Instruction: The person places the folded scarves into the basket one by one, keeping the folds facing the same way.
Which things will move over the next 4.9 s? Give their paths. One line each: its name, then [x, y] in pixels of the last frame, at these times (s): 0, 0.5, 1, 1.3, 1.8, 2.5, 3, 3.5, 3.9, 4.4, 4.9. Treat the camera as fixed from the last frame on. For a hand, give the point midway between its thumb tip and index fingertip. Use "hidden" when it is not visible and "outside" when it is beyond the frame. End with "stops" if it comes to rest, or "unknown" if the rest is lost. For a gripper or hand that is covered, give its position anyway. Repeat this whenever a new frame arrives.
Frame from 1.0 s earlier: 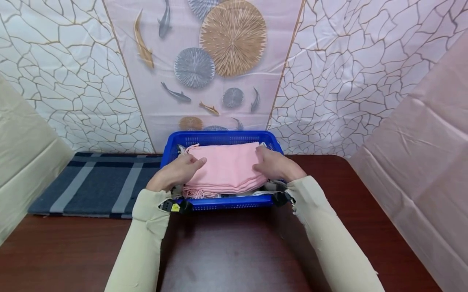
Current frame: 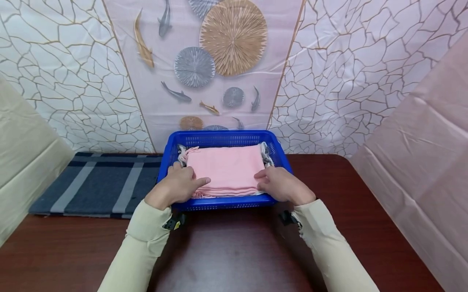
left hand: [207, 182] [228, 186] [226, 189] [223, 185] [221, 159] [213, 167] [201, 156] [202, 154] [202, 163] [200, 174] [225, 195]
right hand: [261, 179] [243, 183] [242, 186] [245, 183] [240, 168] [238, 172] [249, 167] [258, 169] [258, 169] [255, 173] [232, 190]

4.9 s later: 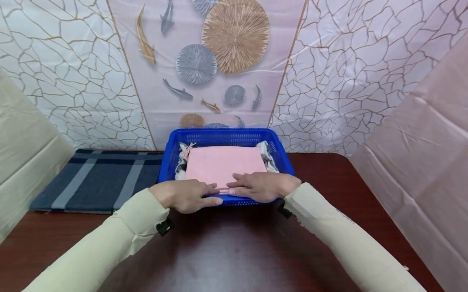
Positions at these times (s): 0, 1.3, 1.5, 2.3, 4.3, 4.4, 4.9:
dark blue-gray striped scarf: [106, 180] [106, 180] [106, 180] [106, 180] [106, 180] [101, 182] [97, 186]
left hand: [226, 192] [192, 177] [175, 170] [125, 162] [56, 189] stops
right hand: [233, 188] [227, 186] [217, 191] [160, 203] [156, 186] [155, 186] [150, 182]

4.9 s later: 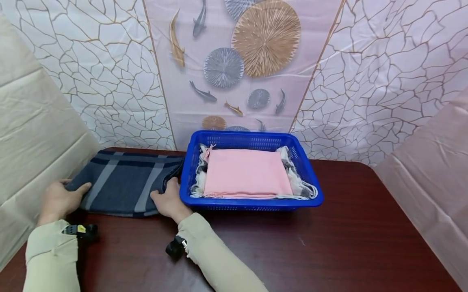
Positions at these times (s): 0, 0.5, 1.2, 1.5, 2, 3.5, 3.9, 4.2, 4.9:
dark blue-gray striped scarf: [124, 182] [119, 183] [112, 179] [115, 178] [131, 175] [199, 164] [220, 160] [238, 158] [250, 164]
left hand: [86, 185] [83, 179] [72, 166] [77, 161] [96, 153] [158, 143] [183, 138] [201, 139] [218, 150]
right hand: [172, 182] [158, 185] [154, 180] [160, 177] [181, 175] [255, 161] [276, 157] [290, 155] [299, 159]

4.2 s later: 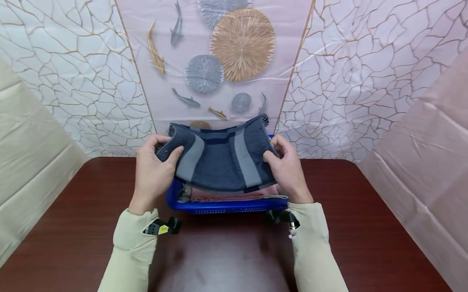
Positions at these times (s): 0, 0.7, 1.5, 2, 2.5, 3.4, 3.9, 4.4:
dark blue-gray striped scarf: [218, 161] [232, 166] [232, 171] stops
left hand: [183, 144] [202, 153] [199, 162] [198, 174] [221, 178] [224, 196] [217, 191] unknown
right hand: [271, 155] [281, 159] [282, 167] [284, 169] [259, 175] [255, 190] [261, 189] unknown

